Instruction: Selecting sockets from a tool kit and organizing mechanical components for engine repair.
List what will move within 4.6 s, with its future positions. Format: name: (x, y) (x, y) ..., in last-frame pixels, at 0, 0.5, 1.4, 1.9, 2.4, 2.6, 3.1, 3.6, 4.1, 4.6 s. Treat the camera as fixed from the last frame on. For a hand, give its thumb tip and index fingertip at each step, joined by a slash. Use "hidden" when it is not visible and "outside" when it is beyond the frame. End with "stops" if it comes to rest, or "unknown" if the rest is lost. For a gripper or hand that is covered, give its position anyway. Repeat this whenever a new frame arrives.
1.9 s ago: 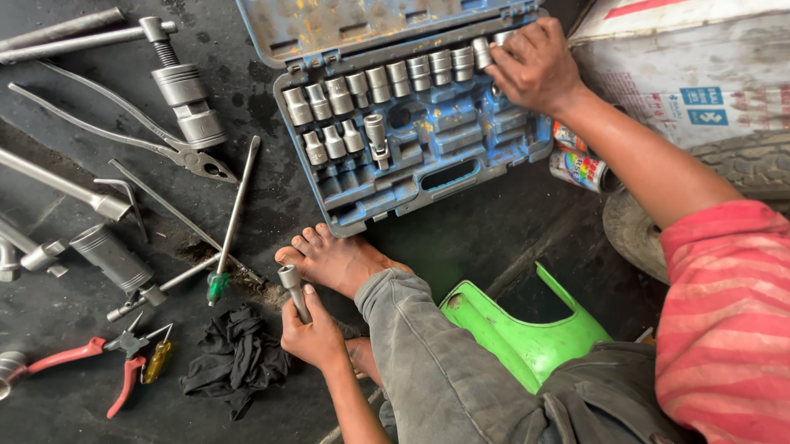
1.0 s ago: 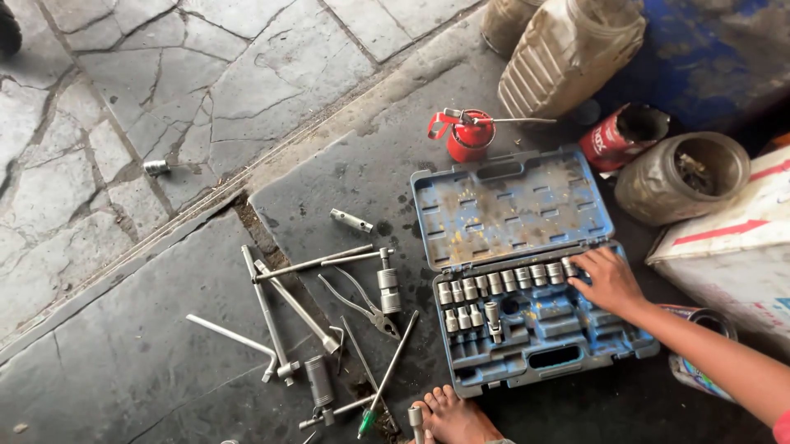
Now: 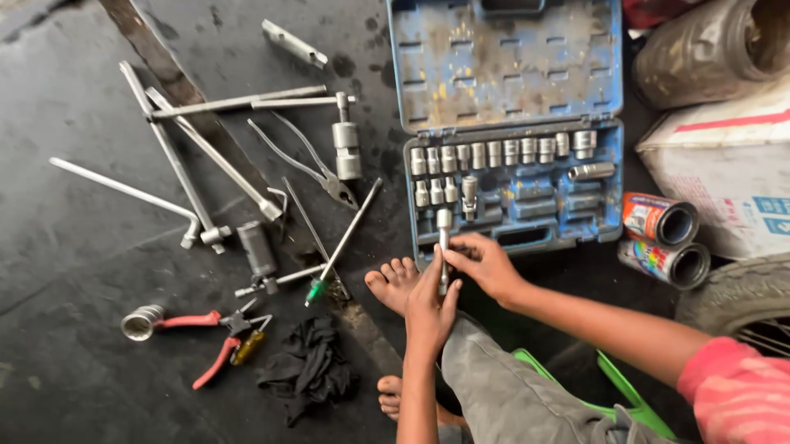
short socket extension bar: (444, 247) (472, 237) (497, 208) (451, 227) (462, 234) (468, 233) (477, 231) (525, 202) (531, 199) (509, 202)
left hand: (457, 282)/(438, 246) (441, 290)/(427, 263) (418, 286)/(407, 269) (412, 276)/(388, 254) (418, 258)/(410, 235) (427, 253)/(427, 234) (438, 254)/(442, 235) (395, 267)/(392, 256) (395, 272)/(386, 260) (397, 276)/(386, 261)
right hand: (450, 255)/(445, 249) (473, 245)/(478, 237) (499, 219)/(495, 199) (479, 226)/(480, 214) (491, 239)/(489, 224) (499, 237)/(492, 222) (508, 238)/(502, 218) (552, 207)/(553, 190) (560, 206)/(561, 189) (537, 206)/(536, 190)

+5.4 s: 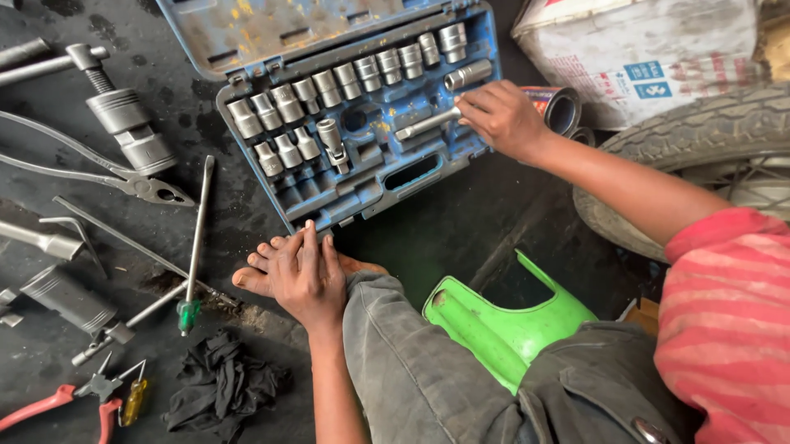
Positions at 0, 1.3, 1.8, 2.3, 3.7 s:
short socket extension bar: (430, 123) (425, 129) (417, 129) (375, 137) (375, 137)
green-handled screwdriver: (197, 243) (197, 243) (202, 235) (196, 251) (129, 384)
left hand: (323, 237)/(310, 227) (224, 267)/(194, 262) (209, 287)/(191, 280) (212, 285)/(204, 286) (120, 367)/(79, 378)
right hand: (463, 124)/(458, 105) (456, 128)/(454, 105) (441, 130)/(440, 101) (397, 174)/(397, 140) (244, 237)/(235, 224)

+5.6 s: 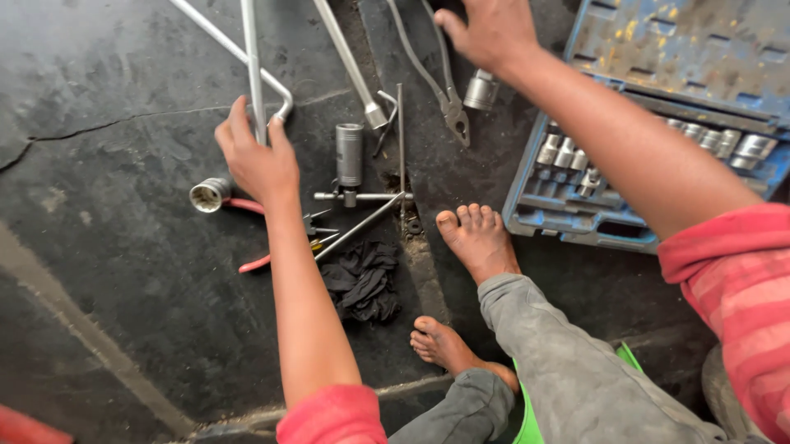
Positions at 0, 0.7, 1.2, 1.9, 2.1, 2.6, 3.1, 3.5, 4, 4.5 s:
long socket extension bar: (344, 52) (344, 52) (364, 57) (604, 248) (634, 246) (648, 253) (666, 254) (693, 247) stops
L-shaped socket handle: (232, 47) (232, 47) (232, 47) (232, 47) (232, 47) (232, 47) (232, 47) (269, 145) (306, 241) (457, 250)
sliding T-handle bar: (253, 62) (285, 72) (269, 87) (258, 109) (258, 112) (250, 124) (249, 110) (226, 121) (310, 133) (411, 148)
left hand: (276, 120)/(245, 103) (319, 144)/(323, 158) (316, 170)/(298, 178) (304, 167)/(281, 171) (302, 170)/(283, 174) (289, 175)/(274, 179) (290, 161)/(273, 162) (255, 160)/(237, 164) (349, 264)/(343, 262) (452, 242)/(445, 250)
right hand: (438, 19)/(463, 3) (407, 141)/(417, 126) (361, 119)/(373, 108) (635, 285)/(646, 269) (654, 267)/(661, 251) (653, 273)/(669, 261) (644, 264)/(658, 272) (610, 273)/(629, 270) (490, 282)/(508, 225) (534, 272)/(539, 260)

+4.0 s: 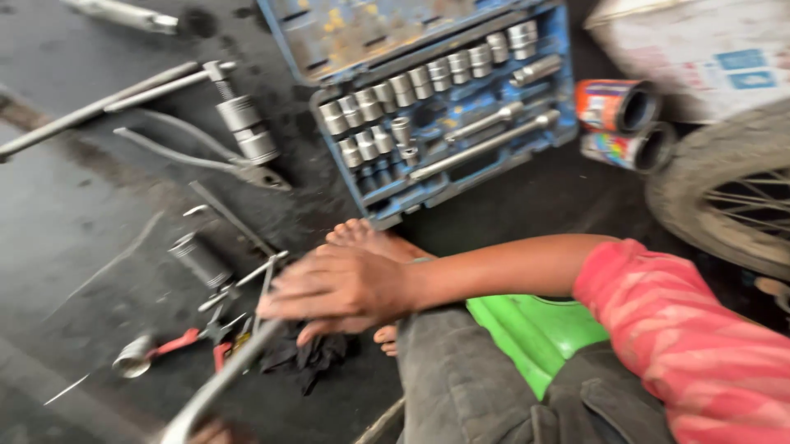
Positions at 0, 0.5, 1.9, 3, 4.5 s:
L-shaped socket handle: (228, 370) (359, 252) (440, 109) (413, 127) (451, 109)
sliding T-handle bar: (131, 306) (207, 251) (275, 236) stops
deep chrome socket: (536, 70) (536, 70) (536, 70) (536, 70) (493, 83)
left hand: (226, 403)/(231, 396) (294, 305)/(300, 310) (321, 303)/(319, 303) (319, 299)/(317, 301) (309, 302)/(304, 301)
right hand: (309, 344)/(270, 301) (387, 254)/(383, 241) (462, 110)/(453, 94) (415, 152)/(405, 126) (508, 88)/(494, 76)

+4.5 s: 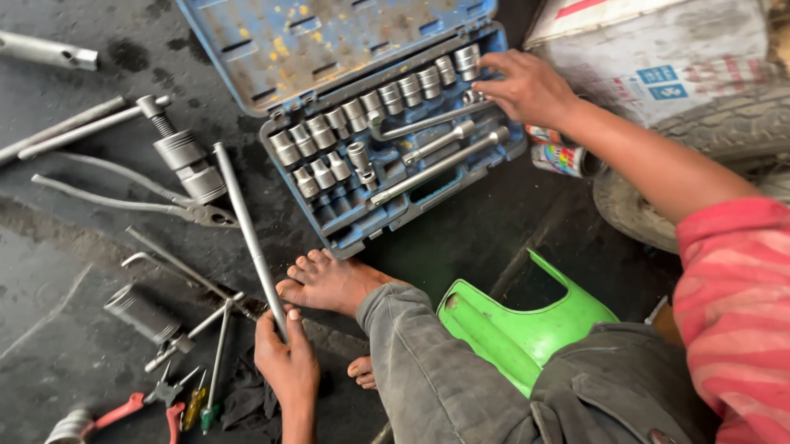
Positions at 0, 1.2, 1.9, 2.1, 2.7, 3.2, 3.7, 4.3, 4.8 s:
L-shaped socket handle: (432, 121) (432, 121) (433, 110) (427, 117) (431, 118) (494, 73) (434, 113) (431, 98) (432, 101)
deep chrome socket: (475, 95) (490, 89) (502, 71) (519, 67) (470, 86) (429, 89) (458, 88) stops
left hand: (291, 313)/(285, 310) (288, 280)/(280, 277) (371, 155)/(361, 108) (361, 153)/(352, 112) (387, 132)/(390, 95) (389, 126)/(387, 94) (393, 130)/(397, 97) (388, 140)/(387, 119) (392, 137)/(404, 96)
right hand: (490, 98)/(477, 87) (496, 110)/(493, 76) (519, 74)/(515, 60) (532, 68)/(528, 58) (496, 80)/(487, 76) (420, 124)/(425, 79) (452, 109)/(457, 80) (463, 94)/(458, 83) (449, 102)/(453, 88)

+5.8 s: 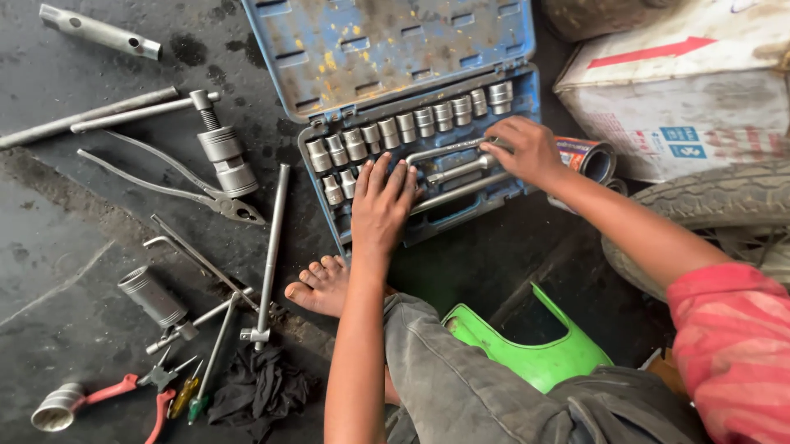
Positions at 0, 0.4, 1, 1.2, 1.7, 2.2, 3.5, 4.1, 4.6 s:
short socket extension bar: (459, 170) (459, 170) (459, 170) (459, 170) (459, 170) (459, 170) (463, 229) (294, 343) (310, 345)
L-shaped socket handle: (454, 148) (448, 150) (477, 142) (479, 133) (483, 134) (480, 137) (488, 155) (488, 155) (466, 164)
deep chrome socket: (496, 144) (466, 153) (545, 129) (541, 124) (540, 130) (535, 128) (509, 193) (323, 303) (341, 309)
left hand: (418, 188)/(411, 167) (415, 182)/(415, 156) (422, 191)/(435, 167) (425, 190)/(443, 169) (419, 152)/(428, 124) (421, 153)/(429, 121) (368, 271)/(361, 255) (308, 304)/(305, 274) (322, 298)/(339, 294)
right hand: (484, 146)/(490, 137) (454, 159)/(456, 146) (523, 129)/(540, 121) (520, 118)/(528, 118) (520, 130)/(531, 120) (515, 129)/(530, 115) (493, 208)/(496, 191) (326, 323)/(317, 295) (462, 176)/(459, 156)

